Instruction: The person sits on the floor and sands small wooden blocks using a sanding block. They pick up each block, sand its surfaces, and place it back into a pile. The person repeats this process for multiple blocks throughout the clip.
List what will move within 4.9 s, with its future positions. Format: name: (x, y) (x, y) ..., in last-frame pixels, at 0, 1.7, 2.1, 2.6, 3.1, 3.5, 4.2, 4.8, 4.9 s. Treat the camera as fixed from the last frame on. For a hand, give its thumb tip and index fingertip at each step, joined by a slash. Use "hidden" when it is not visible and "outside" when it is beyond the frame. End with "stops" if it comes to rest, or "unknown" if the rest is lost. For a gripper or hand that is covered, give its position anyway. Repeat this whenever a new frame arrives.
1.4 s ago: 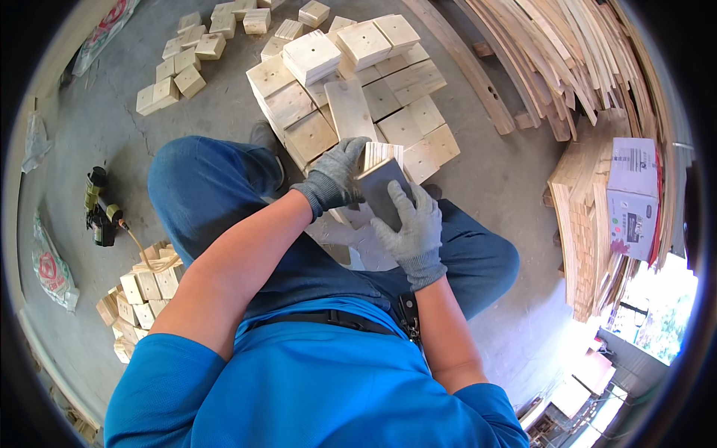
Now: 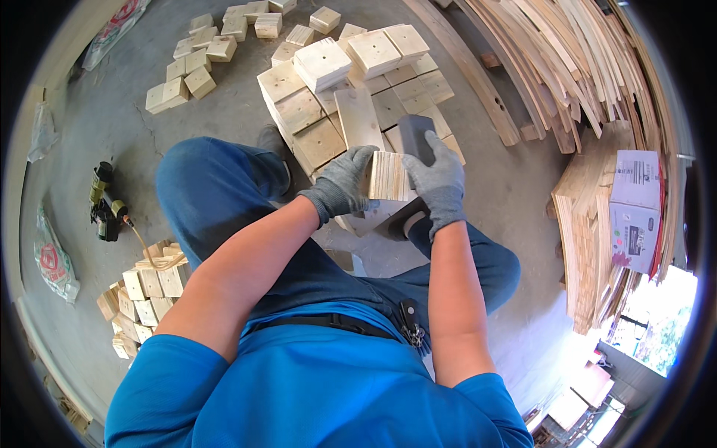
layered wooden block: (389, 176) (376, 140) (379, 137) (376, 148) (375, 159) stops
dark gray sanding block: (419, 143) (424, 200) (424, 200) (423, 198) (421, 195) (423, 195) (387, 188) (400, 154) (397, 176)
left hand: (373, 205)/(375, 150) (376, 153)/(365, 129) (364, 162)/(360, 111) (349, 172)/(365, 130) (351, 194)/(374, 154) (357, 195)/(357, 132) (375, 188)/(366, 135) stops
right hand: (407, 160)/(429, 136) (412, 212)/(437, 192) (412, 212)/(436, 193) (411, 210)/(434, 190) (410, 207)/(433, 187) (411, 207)/(435, 187) (380, 215)/(399, 178) (386, 178)/(409, 143) (386, 203)/(408, 165)

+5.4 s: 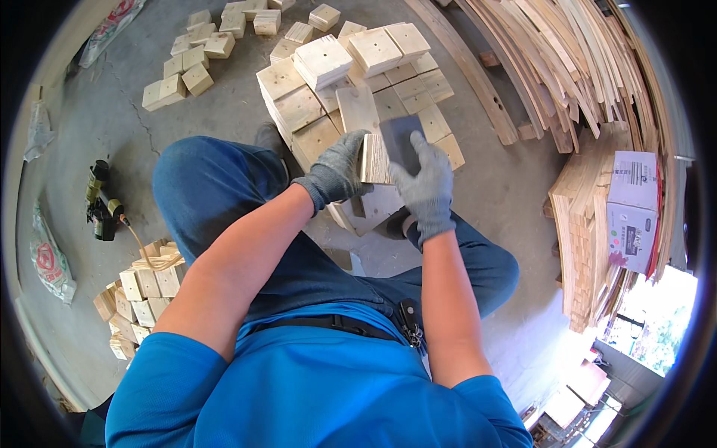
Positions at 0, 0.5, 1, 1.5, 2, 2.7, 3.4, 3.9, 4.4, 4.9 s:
dark gray sanding block: (404, 146) (397, 183) (392, 131) (392, 199) (386, 131) (387, 178) (387, 186) (384, 140) (385, 192) (385, 139)
right hand: (392, 169)/(414, 136) (385, 211)/(408, 173) (383, 156)/(402, 123) (381, 225)/(399, 190) (379, 157)/(397, 124) (379, 206)/(396, 169) (378, 216)/(396, 176) (377, 168)/(395, 134) (376, 223)/(393, 184) (376, 167)/(394, 132)

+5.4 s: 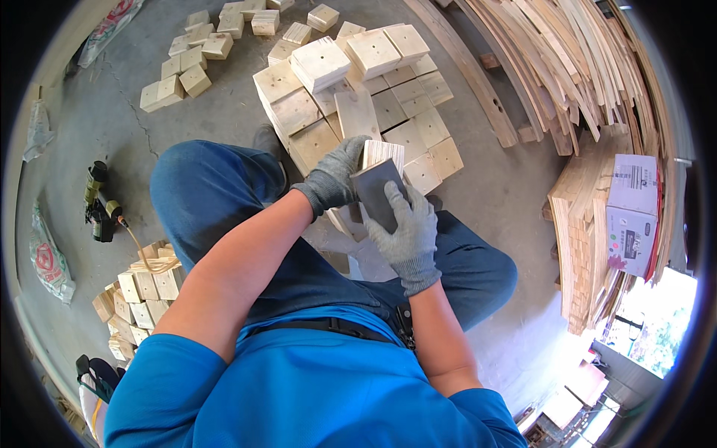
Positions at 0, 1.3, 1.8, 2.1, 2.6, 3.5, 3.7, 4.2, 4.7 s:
layered wooden block: (383, 156) (383, 154) (366, 171) (381, 152) (374, 164) (375, 161) (359, 151) (356, 151) (362, 162)
dark gray sanding block: (381, 193) (382, 189) (382, 137) (387, 185) (400, 172) (413, 172) (411, 161) stops
left hand: (374, 193)/(367, 142) (371, 193)/(367, 141) (372, 193)/(366, 139) (371, 193)/(367, 142) (371, 194)/(368, 141) (369, 188)/(361, 137) (360, 179)/(348, 133) (367, 182)/(354, 140) (365, 201)/(358, 143)
right hand: (372, 224)/(391, 184) (373, 220)/(391, 182) (373, 165)/(394, 132) (377, 213)/(397, 177) (388, 201)/(413, 166) (400, 188)/(427, 172) (396, 176)/(425, 160) (406, 178)/(432, 164) (392, 221)/(411, 197)

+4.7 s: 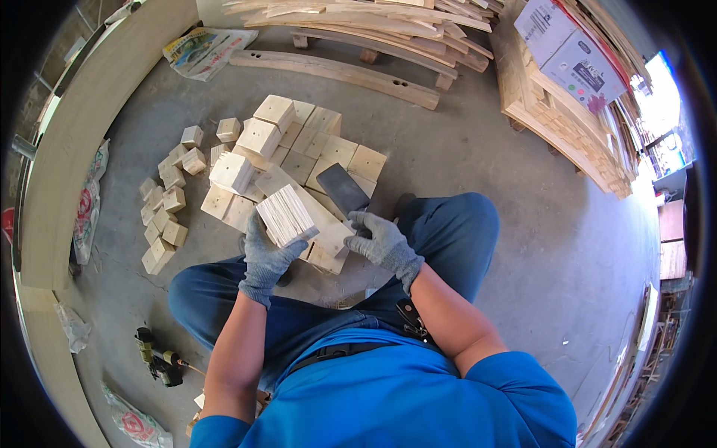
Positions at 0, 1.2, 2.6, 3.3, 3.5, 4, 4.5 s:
layered wooden block: (287, 217) (333, 222) (341, 221) stops
left hand: (306, 241)/(278, 207) (334, 247)/(306, 201) (340, 246)/(312, 199) stops
right hand: (346, 241)/(352, 213) (344, 213)/(336, 212) (354, 212)/(346, 214) stops

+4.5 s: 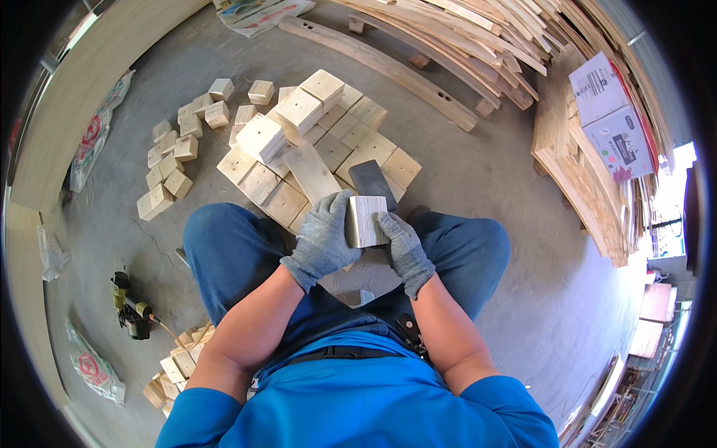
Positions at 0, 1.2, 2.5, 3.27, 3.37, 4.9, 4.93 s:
right hand: (381, 216)/(371, 216) (386, 215)/(376, 215) (385, 215)/(376, 215) (377, 219)/(371, 220) (376, 218)/(369, 219) (367, 219)/(361, 218) (366, 219)/(361, 218)

